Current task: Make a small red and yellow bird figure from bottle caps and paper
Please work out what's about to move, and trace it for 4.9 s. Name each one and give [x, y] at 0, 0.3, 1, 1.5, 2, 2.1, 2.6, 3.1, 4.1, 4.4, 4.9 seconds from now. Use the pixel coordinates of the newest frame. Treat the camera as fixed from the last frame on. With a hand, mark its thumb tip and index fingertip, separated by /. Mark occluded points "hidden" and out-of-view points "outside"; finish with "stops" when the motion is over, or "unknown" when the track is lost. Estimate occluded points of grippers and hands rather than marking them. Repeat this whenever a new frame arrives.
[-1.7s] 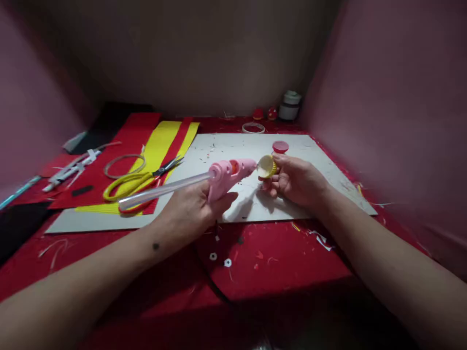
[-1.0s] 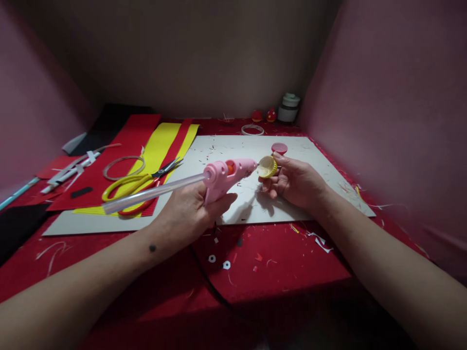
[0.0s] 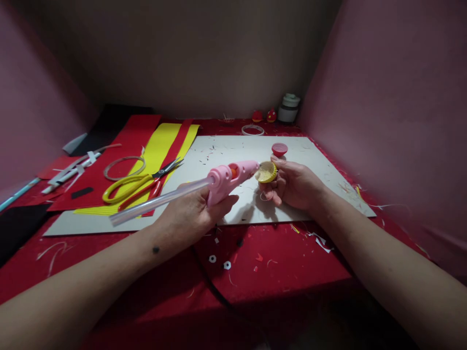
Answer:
yellow paper-wrapped bottle cap: [266, 173] [266, 174] [267, 164] [265, 165] [266, 164] [266, 164] [266, 164] [265, 165] [263, 174] stops
left hand: [237, 195]/[243, 176] [236, 197]/[244, 179] [237, 195]/[229, 206] [233, 195]/[243, 173] [236, 196]/[247, 172] [235, 197]/[245, 174] [234, 199]/[234, 202] [236, 201]/[221, 220] [239, 197]/[220, 221] [238, 196]/[220, 215] [238, 196]/[221, 216]
right hand: [268, 157]/[262, 175] [267, 160]/[262, 179] [273, 171]/[270, 154] [271, 172]/[269, 155] [271, 173]/[270, 153] [271, 173]/[270, 153] [271, 174]/[270, 152] [270, 176]/[269, 153] [265, 161]/[258, 175] stops

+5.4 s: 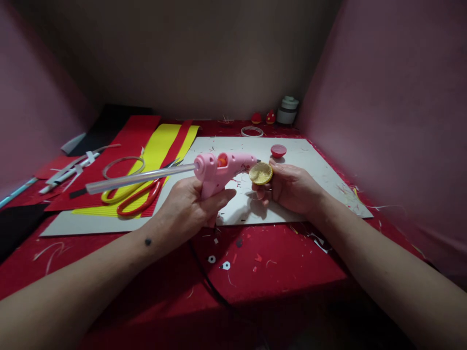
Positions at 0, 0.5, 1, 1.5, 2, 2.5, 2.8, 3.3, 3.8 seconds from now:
pink hot glue gun: [221, 170] [212, 162] [213, 164] [214, 164] [213, 162] [213, 162] [214, 163] stops
yellow paper-wrapped bottle cap: [260, 174] [277, 156] [279, 168] [291, 175] stops
left hand: [234, 193]/[218, 213] [231, 185]/[213, 210] [230, 184]/[214, 208] stops
right hand: [265, 162]/[259, 173] [279, 156]/[282, 148] [276, 169]/[273, 152] [304, 157]/[305, 139] [302, 142]/[309, 141] [327, 159]/[328, 159] [316, 181]/[326, 170] [330, 195]/[334, 184] [314, 204]/[320, 189]

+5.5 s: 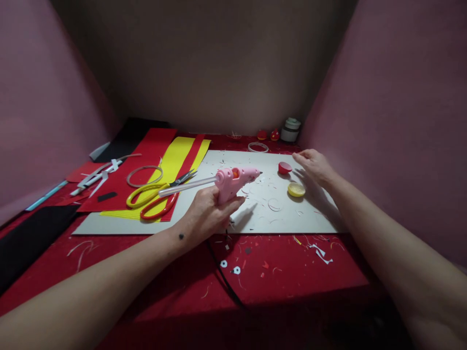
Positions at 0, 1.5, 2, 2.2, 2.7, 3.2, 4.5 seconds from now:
pink hot glue gun: [233, 181] [226, 172] [226, 173] [226, 174] [229, 175] [229, 176] [241, 183]
red paper-wrapped bottle cap: [285, 168] [246, 198] [246, 205] [248, 205] [250, 204] [251, 203] [274, 191]
left hand: [244, 199]/[237, 209] [247, 202]/[239, 201] [248, 199]/[237, 202] [247, 202]/[236, 204] [246, 203]/[243, 202] [247, 204]/[240, 204] [249, 211]/[243, 215]
right hand: [293, 155]/[293, 159] [244, 207]/[243, 192] [244, 215]/[241, 197] [247, 213]/[241, 198] [244, 213]/[244, 197] [247, 215]/[245, 198] [269, 203]/[273, 185]

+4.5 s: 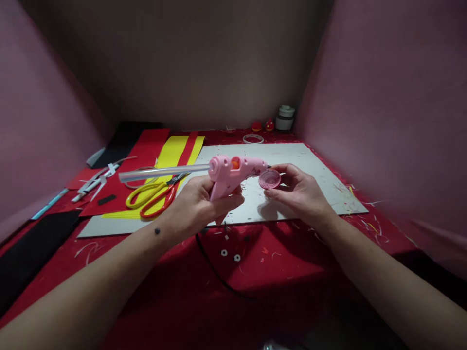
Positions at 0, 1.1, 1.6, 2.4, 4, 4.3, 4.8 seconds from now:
pink hot glue gun: [233, 173] [241, 181] stops
left hand: [243, 199]/[238, 204] [243, 206]/[236, 212] [240, 206]/[234, 213] [240, 206]/[233, 215] [241, 205]/[247, 201] unknown

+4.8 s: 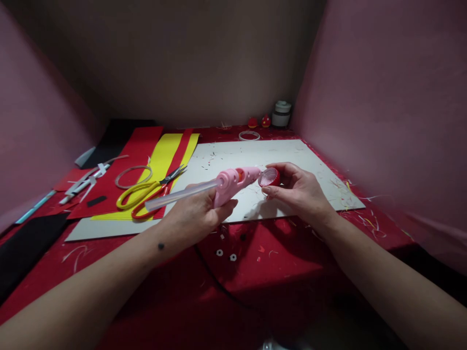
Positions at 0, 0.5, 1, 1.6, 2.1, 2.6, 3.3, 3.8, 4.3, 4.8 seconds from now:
pink hot glue gun: [235, 182] [233, 180] [232, 179] [236, 182] [238, 185] [237, 186] [236, 186] [234, 184] [233, 183] [211, 163]
left hand: [236, 201]/[248, 181] [234, 200]/[251, 174] [235, 203]/[227, 211] [235, 206]/[225, 215] [233, 205]/[232, 211] [233, 203]/[224, 213] [232, 201]/[233, 202] unknown
right hand: [260, 189]/[265, 171] [261, 187]/[273, 172] [266, 185]/[269, 169] [266, 187]/[266, 169] [265, 188]/[265, 170] [265, 187]/[268, 170] [267, 185]/[271, 169] [268, 183]/[273, 168] [269, 183]/[274, 172] [276, 175]/[269, 168]

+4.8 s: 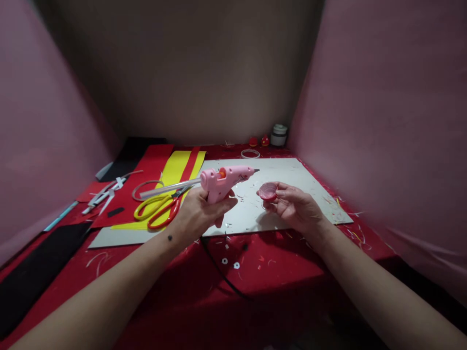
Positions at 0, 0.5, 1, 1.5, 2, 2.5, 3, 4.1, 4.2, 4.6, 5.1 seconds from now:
pink hot glue gun: [222, 182] [207, 170] [219, 181] [223, 185] [226, 187] [225, 187] [223, 186] [228, 190] [227, 190] stops
red paper-wrapped bottle cap: [268, 191] [253, 170] [250, 178] [252, 179] stops
left hand: [236, 200]/[233, 206] [224, 190]/[214, 201] [227, 198]/[221, 205] [228, 202]/[225, 207] [228, 205]/[225, 210] [226, 203]/[225, 208] [225, 201]/[233, 191] [229, 203]/[235, 199] [228, 202]/[238, 192] [227, 201]/[233, 190] [231, 204]/[231, 204]
right hand: [274, 193]/[269, 186] [262, 170]/[254, 166] [256, 177]/[248, 173] [259, 177]/[249, 174] [259, 178]/[249, 175] [259, 178]/[251, 176] [259, 177]/[257, 177] [255, 177]/[252, 175] [256, 177]/[253, 176] [259, 176]/[256, 176] [259, 174]/[253, 177]

